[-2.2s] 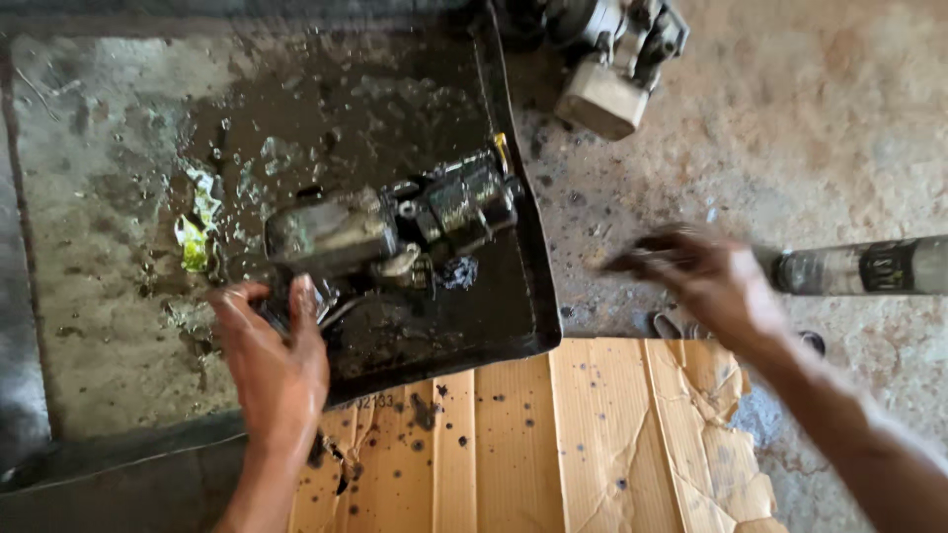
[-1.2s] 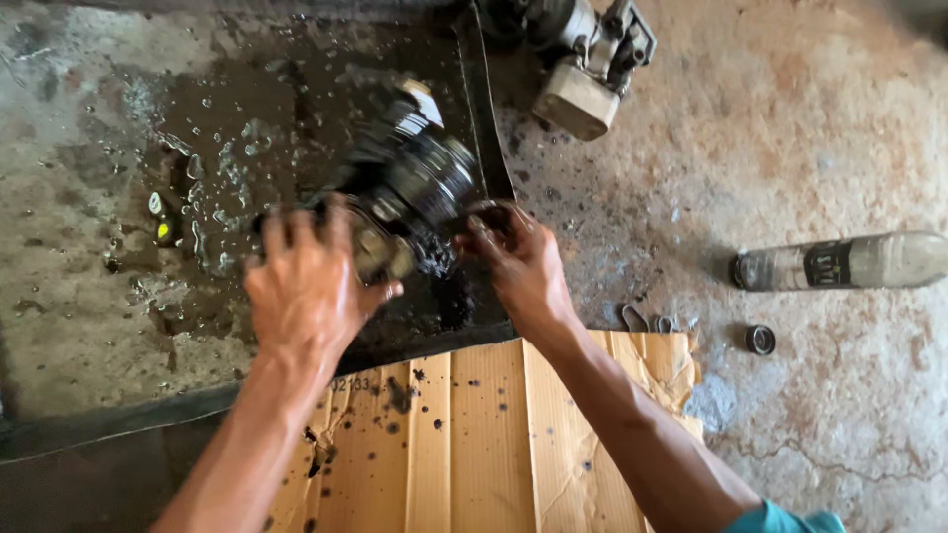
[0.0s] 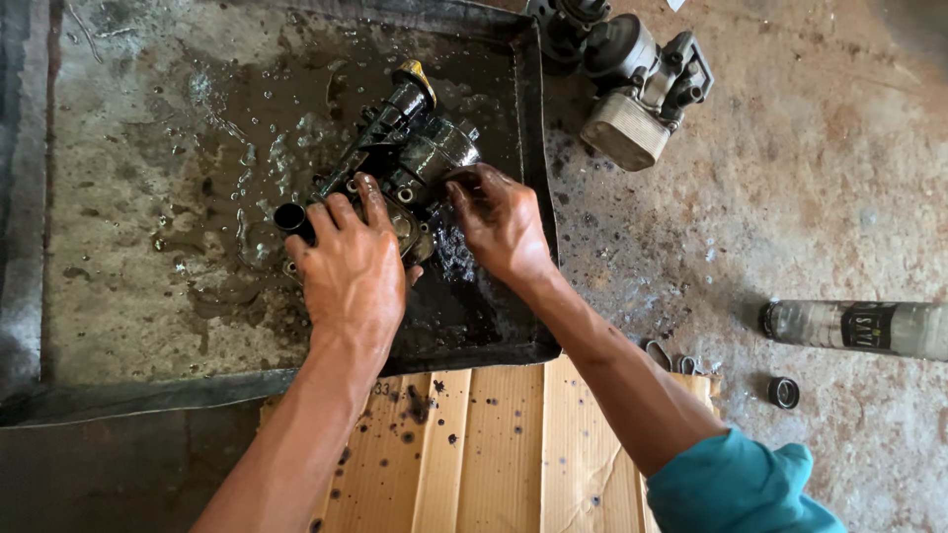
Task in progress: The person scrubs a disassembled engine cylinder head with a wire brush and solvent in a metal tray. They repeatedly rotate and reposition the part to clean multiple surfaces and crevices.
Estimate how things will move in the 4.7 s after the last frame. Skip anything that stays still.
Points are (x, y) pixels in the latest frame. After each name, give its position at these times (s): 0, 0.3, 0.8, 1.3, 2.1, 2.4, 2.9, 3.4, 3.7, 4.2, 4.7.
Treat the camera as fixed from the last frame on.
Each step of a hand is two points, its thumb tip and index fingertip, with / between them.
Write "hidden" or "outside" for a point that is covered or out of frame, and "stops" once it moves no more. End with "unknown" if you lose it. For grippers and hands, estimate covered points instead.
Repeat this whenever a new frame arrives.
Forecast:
small flat metal scraper blade: (461, 179) (449, 186) (448, 190) (456, 200) (466, 185) (450, 185) (462, 178) (447, 182) (446, 192) (452, 202) (455, 196)
left hand: (419, 275)/(360, 179) (416, 271)/(358, 177) (366, 250)/(353, 176) (391, 264)/(353, 176) (386, 265)/(355, 178) (370, 252)/(354, 175) (367, 247)/(354, 169) (368, 250)/(352, 175) (365, 249)/(349, 174) (383, 270)/(352, 178) (386, 264)/(355, 173)
right hand: (447, 196)/(438, 188) (446, 192)/(444, 183) (457, 200)/(454, 192) (459, 206)/(455, 197) (448, 199)/(448, 194) (441, 197)/(441, 194) (439, 190)/(440, 195) (438, 188)/(439, 192) (441, 194)/(443, 195) (451, 209)/(450, 201) (459, 204)/(458, 198)

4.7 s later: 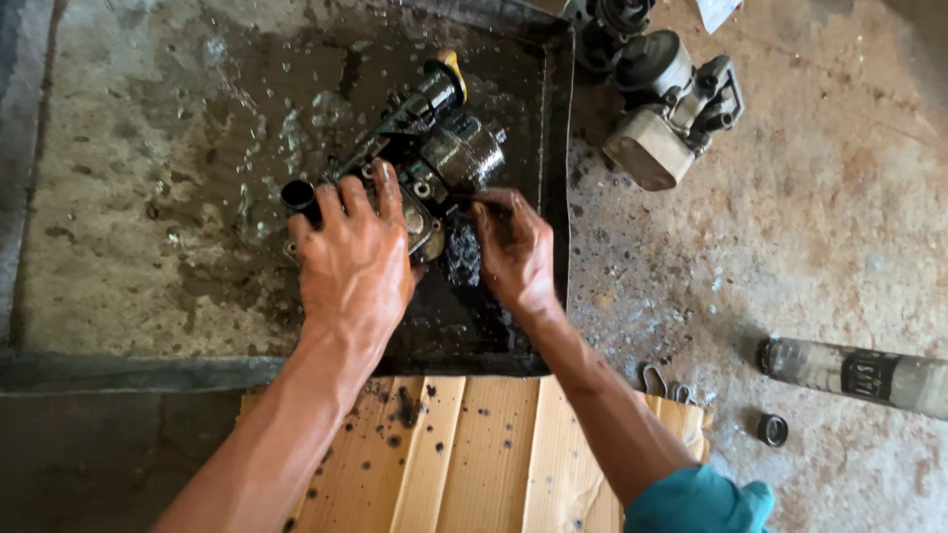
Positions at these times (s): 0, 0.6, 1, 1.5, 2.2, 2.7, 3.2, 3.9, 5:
small flat metal scraper blade: (474, 198) (470, 204) (473, 202) (467, 201) (468, 196) (470, 204) (456, 200) (455, 217) (467, 221)
left hand: (394, 260)/(374, 163) (413, 274)/(372, 162) (397, 264)/(377, 161) (396, 253)/(375, 158) (426, 264)/(370, 158) (412, 264)/(374, 156) (428, 267)/(371, 156) (424, 267)/(372, 161) (384, 297)/(411, 177)
right hand: (477, 207)/(476, 201) (464, 212)/(463, 204) (471, 212)/(469, 212) (461, 211)/(461, 216) (451, 200)/(457, 215) (451, 214)/(458, 221) (447, 210)/(459, 222) (452, 222)/(453, 229) (466, 225)/(466, 230)

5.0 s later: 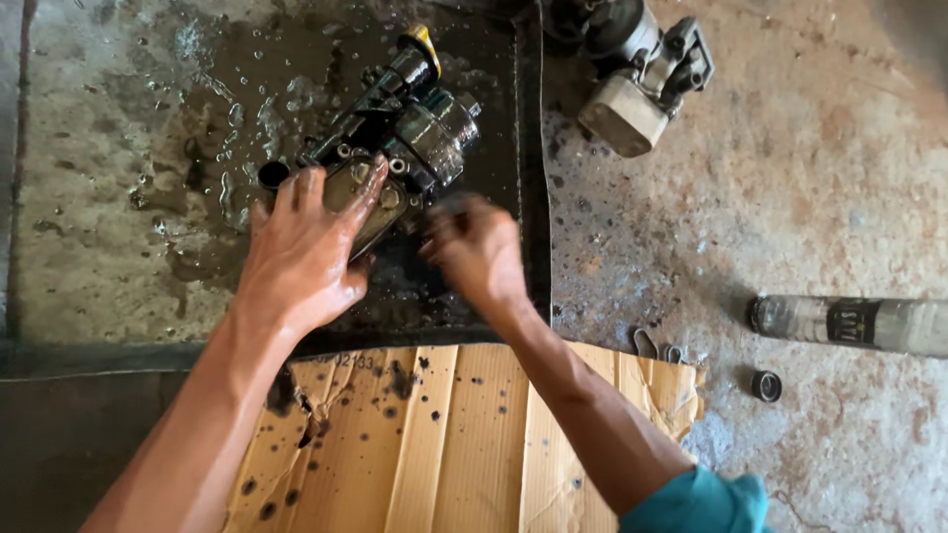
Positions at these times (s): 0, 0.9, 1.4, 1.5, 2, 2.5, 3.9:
small flat metal scraper blade: (441, 207) (435, 180) (454, 147) (422, 185) (439, 162) (430, 171) (454, 172)
left hand: (361, 288)/(380, 164) (372, 286)/(350, 153) (374, 266)/(323, 153) (375, 269)/(326, 155) (376, 269)/(323, 155) (373, 265)/(326, 156) (383, 241)/(334, 130)
right hand: (440, 211)/(442, 217) (431, 182)/(433, 195) (433, 168)/(434, 169) (420, 188)/(420, 178) (432, 166)/(435, 169) (428, 175)/(426, 169) (481, 206)/(455, 170)

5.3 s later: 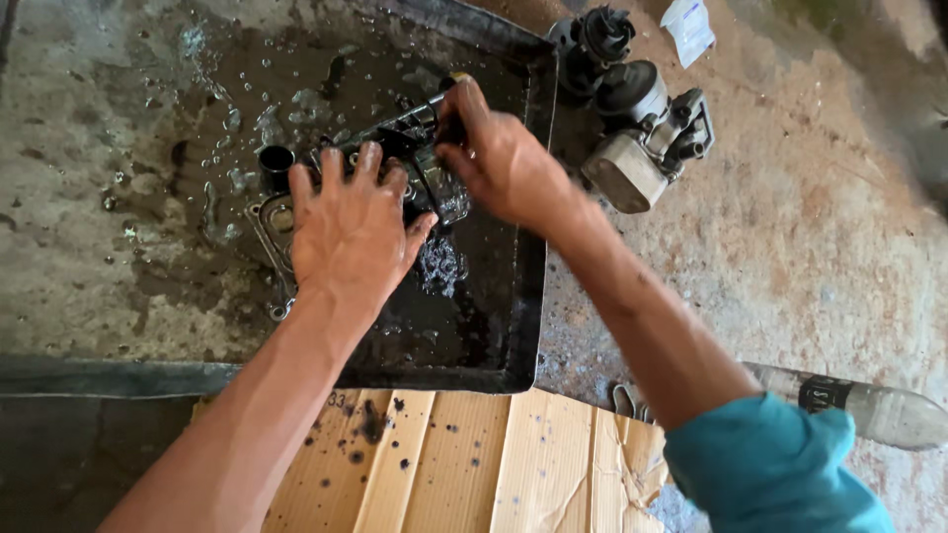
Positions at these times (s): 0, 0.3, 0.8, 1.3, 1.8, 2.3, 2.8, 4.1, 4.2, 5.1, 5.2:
small flat metal scraper blade: (449, 118) (432, 111) (432, 124) (434, 136) (434, 139) (431, 155) (423, 116) (448, 146) hidden hidden hidden
right hand: (445, 154)/(454, 113) (439, 154)/(439, 132) (440, 162)/(423, 116) (443, 163)/(434, 123) (439, 165)/(432, 137) (435, 172)/(430, 137) (432, 155)/(425, 116) (460, 175)/(459, 155) (453, 176)/(450, 161) (462, 217)/(446, 199) (456, 214)/(440, 198)

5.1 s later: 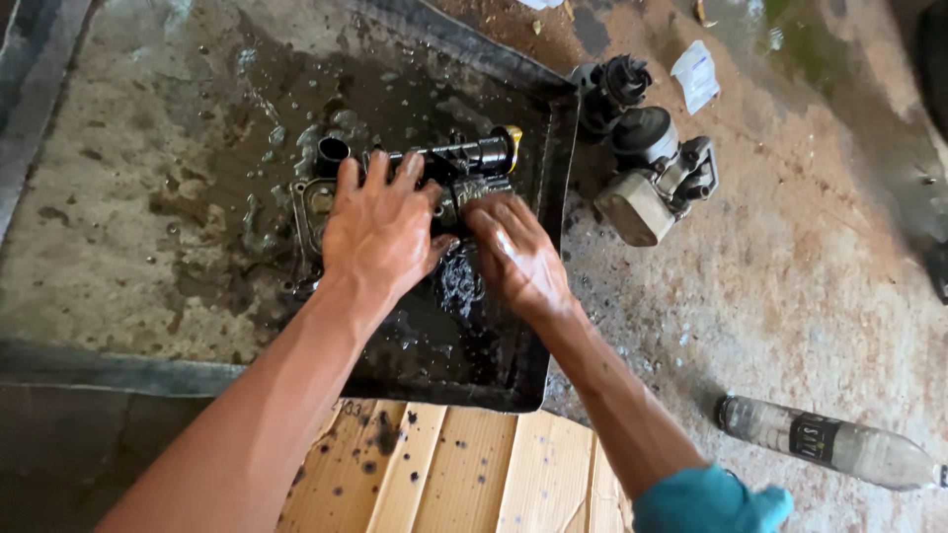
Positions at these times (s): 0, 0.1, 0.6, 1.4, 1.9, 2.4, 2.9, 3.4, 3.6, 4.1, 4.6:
black oily engine housing with yellow cap: (410, 198) (411, 196) (410, 201) (406, 203) (413, 200) (406, 196) (416, 191) (419, 174) (420, 176) (402, 170) (422, 175)
small flat metal scraper blade: hidden hidden (478, 170) (437, 148) (448, 164) hidden hidden hidden hidden hidden (485, 193)
left hand: (451, 245)/(433, 184) (450, 244)/(432, 185) (452, 241)/(433, 180) (457, 242)/(414, 144) (458, 244)/(415, 156) (452, 235)/(411, 158) (441, 282)/(417, 168) (444, 265)/(416, 153) (446, 263)/(416, 150) (432, 262)/(398, 150) (421, 237)/(404, 146)
right hand: (490, 243)/(479, 225) (486, 240)/(474, 224) (470, 181)/(471, 152) (448, 172)/(442, 138) (450, 178)/(449, 159) (451, 180)/(455, 160) (467, 191)/(465, 184) (456, 180)/(461, 170) (447, 171)/(451, 162) (464, 213)/(463, 201) (474, 200)/(476, 200)

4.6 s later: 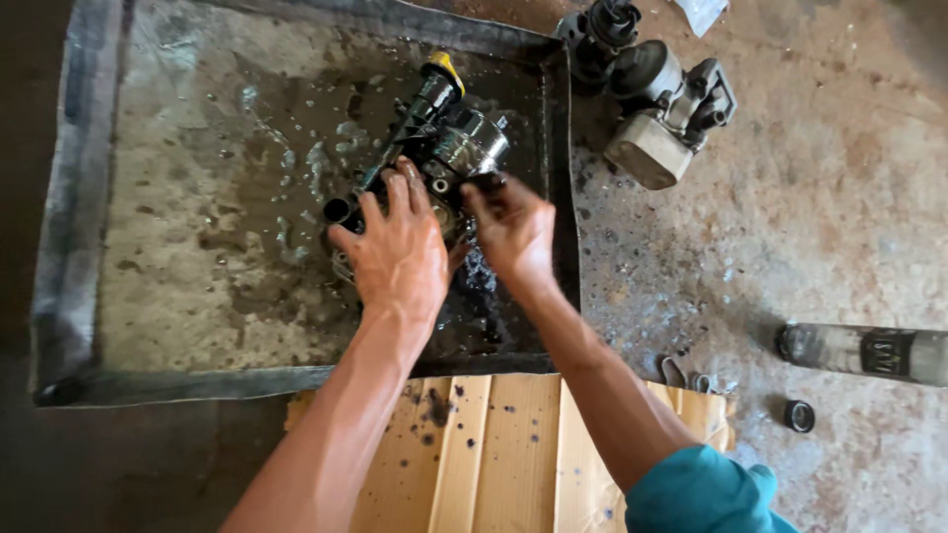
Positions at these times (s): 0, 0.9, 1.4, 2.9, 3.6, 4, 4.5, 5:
small flat metal scraper blade: (483, 182) (488, 185) (477, 170) (614, 252) stops
steel wool scrubber: (477, 266) hidden hidden (489, 216) (482, 184) (498, 229) (511, 245) (476, 130)
left hand: (433, 236)/(397, 155) (422, 251)/(401, 166) (419, 242)/(398, 164) (437, 286)/(415, 169) (436, 288)/(410, 178) (448, 270)/(406, 170) stops
right hand: (475, 190)/(479, 189) (469, 192)/(470, 216) (462, 177)/(472, 190) (508, 258)/(492, 217) (475, 229)/(452, 188) (513, 239)/(497, 214) (520, 246)/(523, 229) (453, 161)/(455, 121)

